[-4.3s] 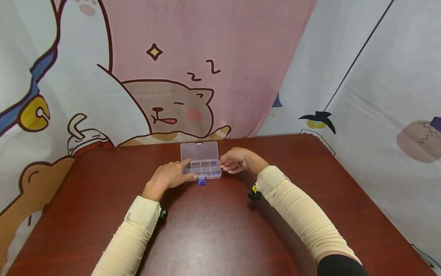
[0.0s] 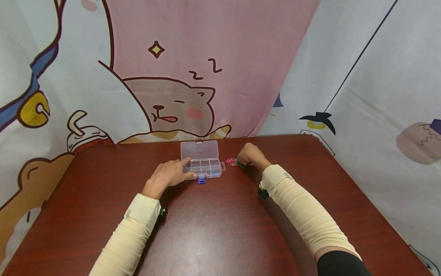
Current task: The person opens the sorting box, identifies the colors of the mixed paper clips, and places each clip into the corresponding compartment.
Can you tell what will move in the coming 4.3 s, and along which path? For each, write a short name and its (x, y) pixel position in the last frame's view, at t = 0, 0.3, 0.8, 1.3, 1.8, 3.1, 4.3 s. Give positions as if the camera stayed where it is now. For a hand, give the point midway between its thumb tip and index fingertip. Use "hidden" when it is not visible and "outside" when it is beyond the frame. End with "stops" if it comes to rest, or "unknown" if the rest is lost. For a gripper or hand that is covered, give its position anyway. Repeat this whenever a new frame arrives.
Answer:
blue paper clip: (236, 159) (236, 159) (236, 159) (234, 157) (222, 158) (217, 171) hidden
right hand: (247, 162) (246, 161) (246, 162) (241, 160) (228, 159) (221, 170) (251, 155)

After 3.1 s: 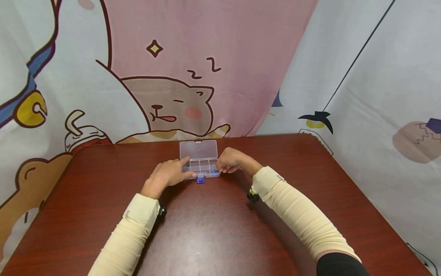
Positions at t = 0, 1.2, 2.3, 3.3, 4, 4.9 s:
green paper clip: hidden (243, 156) (242, 156) (235, 154) (219, 158) (215, 161)
right hand: (220, 169) (250, 154) (250, 159) (241, 157) (224, 161) (220, 163)

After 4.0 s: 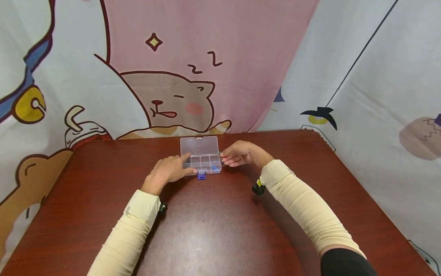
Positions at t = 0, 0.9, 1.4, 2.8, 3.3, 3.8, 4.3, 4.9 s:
green paper clip: hidden hidden hidden (241, 162) (239, 161) (239, 161) (239, 160) (235, 152)
right hand: (225, 158) (221, 159) (231, 151) (246, 160) (246, 163) (247, 161) (246, 162) (239, 152)

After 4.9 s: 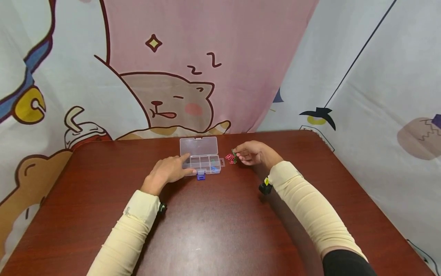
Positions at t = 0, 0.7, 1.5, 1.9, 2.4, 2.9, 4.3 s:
green paper clip: (234, 153) (217, 157) (216, 159) stops
right hand: (239, 152) (223, 158) (221, 157) (222, 157) (234, 152) (242, 159) (240, 160)

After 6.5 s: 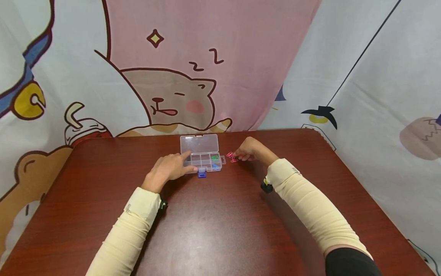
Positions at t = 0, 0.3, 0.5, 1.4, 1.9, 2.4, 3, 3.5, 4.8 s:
pink paper clip: (234, 161) (234, 161) (234, 161) (234, 161) (234, 161) (226, 153) (209, 153) (207, 157) (206, 159)
right hand: (240, 156) (242, 160) (241, 162) (242, 163) (242, 163) (232, 157) (216, 157) (214, 155) (241, 154)

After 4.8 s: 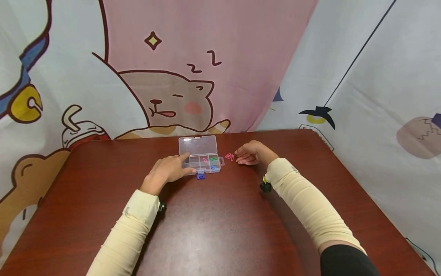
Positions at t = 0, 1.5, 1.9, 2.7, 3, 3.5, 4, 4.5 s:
pink paper clip: (232, 158) (232, 158) (219, 152) (205, 156) (205, 158) hidden hidden hidden
right hand: (240, 155) (238, 158) (222, 151) (209, 154) (211, 154) (228, 150) (236, 157) (238, 158)

